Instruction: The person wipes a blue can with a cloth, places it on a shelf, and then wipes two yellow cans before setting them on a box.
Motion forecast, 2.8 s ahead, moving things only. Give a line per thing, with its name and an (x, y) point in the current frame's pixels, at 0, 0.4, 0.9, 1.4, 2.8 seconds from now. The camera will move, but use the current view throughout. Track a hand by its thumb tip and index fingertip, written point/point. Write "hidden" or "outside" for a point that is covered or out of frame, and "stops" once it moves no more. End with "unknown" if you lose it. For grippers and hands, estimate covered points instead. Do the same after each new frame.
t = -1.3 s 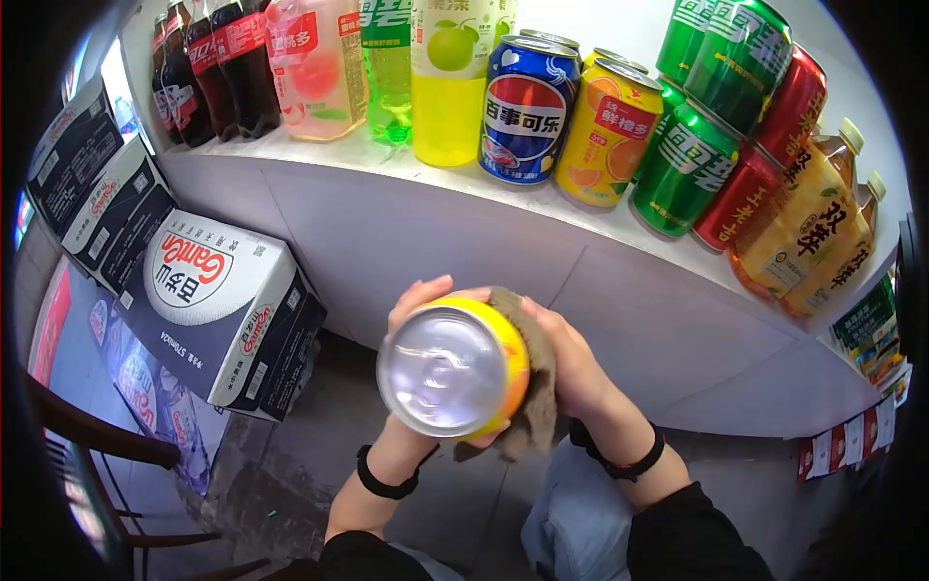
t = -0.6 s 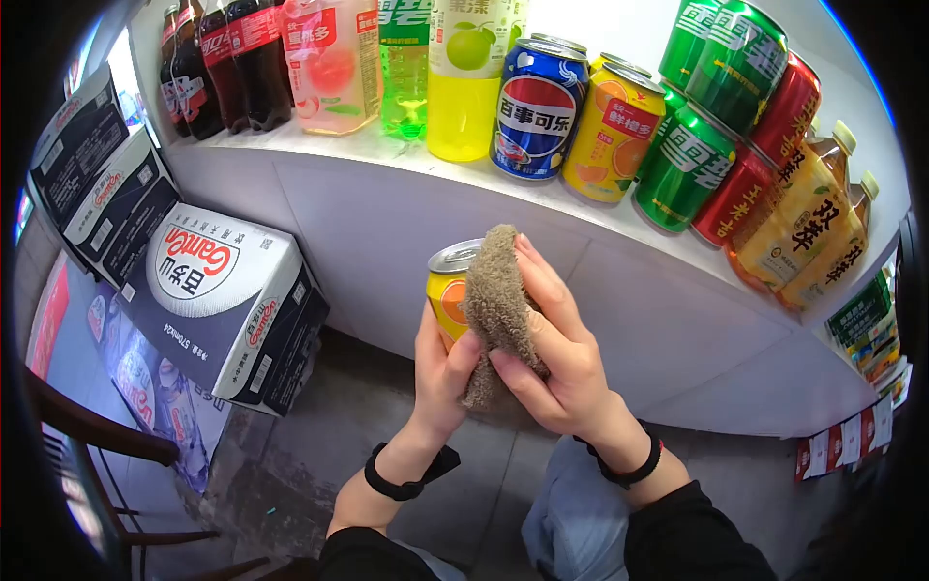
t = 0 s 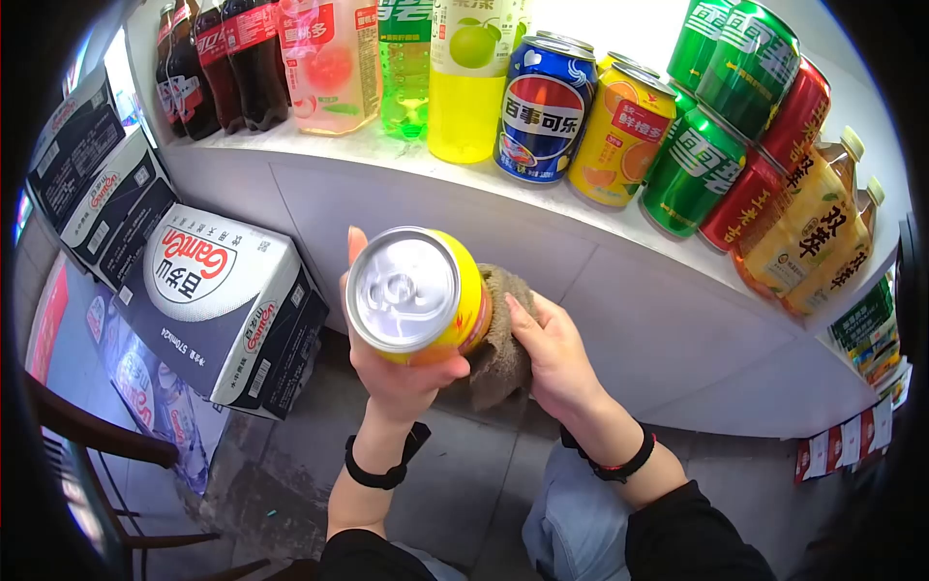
yellow orange-drink can: (418, 298) (412, 299) (476, 347) (497, 297) (500, 315)
brown cleaning cloth: (502, 337) (506, 320) (545, 364) (543, 354) (549, 378)
left hand: (469, 378)/(349, 246) (445, 347)/(399, 242) (516, 413)/(409, 285) (500, 367)/(406, 261) (488, 395)/(408, 288)
right hand: (506, 296)/(472, 284) (495, 340)/(501, 280) (545, 305)/(494, 282) (561, 300)/(533, 263) (571, 318)/(526, 268)

